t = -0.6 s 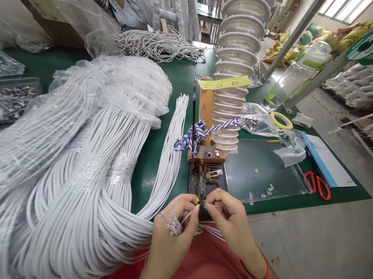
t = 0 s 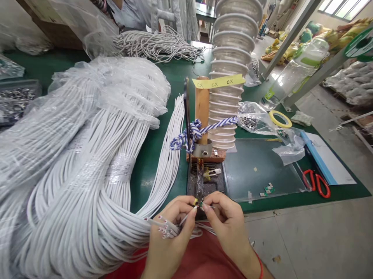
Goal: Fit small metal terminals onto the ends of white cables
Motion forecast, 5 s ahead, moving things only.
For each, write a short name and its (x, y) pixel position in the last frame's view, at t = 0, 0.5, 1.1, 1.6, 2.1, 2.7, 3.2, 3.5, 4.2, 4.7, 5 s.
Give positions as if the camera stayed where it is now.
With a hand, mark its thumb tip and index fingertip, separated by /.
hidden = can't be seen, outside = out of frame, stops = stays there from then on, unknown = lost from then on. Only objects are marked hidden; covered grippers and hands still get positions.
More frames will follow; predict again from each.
bunch of white cables: (167, 229) (168, 229) (171, 228) (170, 227) (171, 223) (172, 225) (171, 222) (172, 224) (173, 219) (173, 226) (167, 229)
left hand: (191, 210)/(196, 219) (192, 209)/(197, 219) (193, 208)/(197, 218) (192, 207)/(196, 219) (192, 208)/(195, 221) (195, 209)/(197, 222) (194, 209)/(198, 222) (196, 208)/(201, 219) (192, 202)/(197, 216) (191, 204)/(197, 218) (187, 209)/(191, 223)
right hand: (205, 205)/(203, 213) (206, 205)/(204, 212) (205, 206)/(203, 213) (205, 207)/(203, 214) (205, 207)/(204, 214) (204, 204)/(202, 207) (203, 206)/(195, 203) (207, 210)/(207, 206) (207, 202)/(205, 207) (212, 202)/(212, 206) (212, 213)/(213, 213)

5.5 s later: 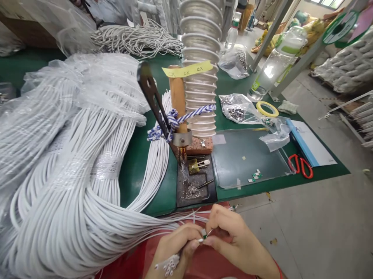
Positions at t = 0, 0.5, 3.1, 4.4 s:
bunch of white cables: (170, 264) (186, 278) outside (171, 238)
small green connector with metal tip: (204, 234) (240, 235) hidden hidden
left hand: (198, 242)/(204, 255) (215, 252)/(225, 255) (198, 272)/outside (194, 228)/(197, 236)
right hand: (202, 238)/(208, 244) (243, 244)/(249, 248) unknown

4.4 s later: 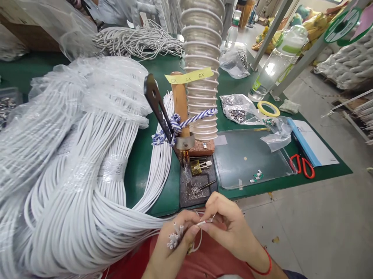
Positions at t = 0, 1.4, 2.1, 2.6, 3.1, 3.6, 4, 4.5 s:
bunch of white cables: (175, 236) (166, 220) (161, 213) (161, 212) (162, 217) (165, 210) (164, 211) (160, 214)
small green connector with metal tip: hidden (257, 176) (191, 202) (192, 199) (193, 201) (194, 196) stops
left hand: (198, 226)/(201, 234) (191, 208)/(196, 211) (186, 204)/(187, 210) (185, 203)/(187, 209) (183, 203)/(185, 210) (184, 198)/(187, 205) stops
right hand: (199, 225)/(201, 229) (259, 171)/(261, 177) (198, 203)/(195, 206) (198, 200)/(196, 204) (203, 197)/(201, 204) (205, 194)/(200, 199) (201, 193)/(203, 200) (196, 195)/(199, 202)

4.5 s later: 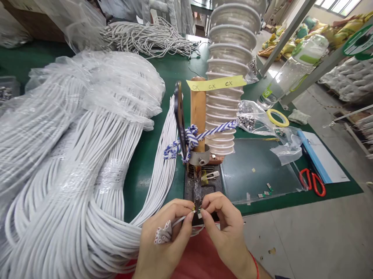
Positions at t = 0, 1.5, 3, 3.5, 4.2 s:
bunch of white cables: (163, 233) (164, 234) (165, 227) (160, 231) (169, 257)
small green connector with metal tip: (199, 214) (197, 213) (196, 209) (193, 206) (228, 253)
left hand: (188, 214)/(192, 224) (188, 218)/(191, 228) (189, 211)/(190, 225) (185, 215)/(187, 228) (197, 235)/(204, 251)
right hand: (204, 212)/(207, 221) (202, 217)/(204, 230) (204, 210)/(203, 218) (205, 214)/(206, 221) (229, 250)/(227, 256)

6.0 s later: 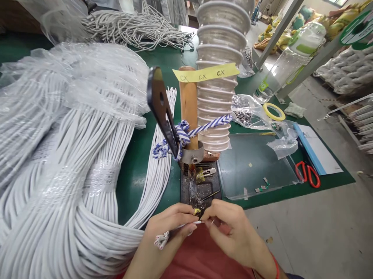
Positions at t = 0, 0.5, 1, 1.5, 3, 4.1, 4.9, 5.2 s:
bunch of white cables: (162, 239) (164, 236) (162, 235) (157, 233) (157, 234) (166, 236) (160, 231) (157, 235)
small green connector with metal tip: (266, 181) (264, 181) (208, 214) (194, 214) (195, 212) (196, 209) (192, 207) (192, 207)
left hand: (192, 222)/(201, 228) (191, 222)/(200, 227) (192, 221)/(197, 230) (186, 217)/(190, 225) (183, 213)/(188, 223) (189, 216)/(191, 231) (184, 210)/(188, 225) (182, 212)/(187, 226)
right hand: (212, 219)/(206, 227) (267, 177)/(268, 181) (212, 209)/(211, 214) (201, 214)/(197, 219) (202, 209)/(204, 217) (206, 207)/(212, 209) (200, 209)/(201, 218) (200, 210)/(201, 218)

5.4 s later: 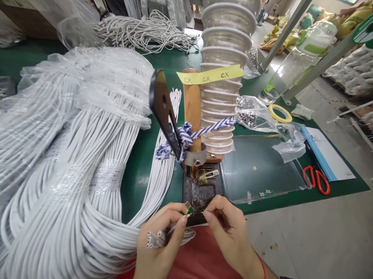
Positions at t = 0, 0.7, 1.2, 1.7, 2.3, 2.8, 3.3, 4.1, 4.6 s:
bunch of white cables: (156, 239) (162, 254) (164, 235) (158, 237) (166, 264) (188, 254) (196, 264) (166, 241) hidden
small green connector with metal tip: (190, 208) (197, 222) (196, 210) (195, 211) (200, 233) (252, 248) hidden hidden hidden
left hand: (182, 217)/(185, 232) (190, 229)/(191, 246) (187, 215)/(189, 232) (187, 214)/(191, 229) (196, 237)/(193, 259) (212, 239)/(217, 258) (221, 258)/(222, 266) (196, 226)/(203, 233) unknown
right hand: (207, 212)/(208, 223) (206, 222)/(206, 222) (205, 213)/(207, 224) (202, 212)/(204, 222) (205, 232)/(207, 239) (244, 252)/(248, 261) (214, 250)/(218, 263) (210, 228)/(206, 237) (204, 258)/(198, 257)

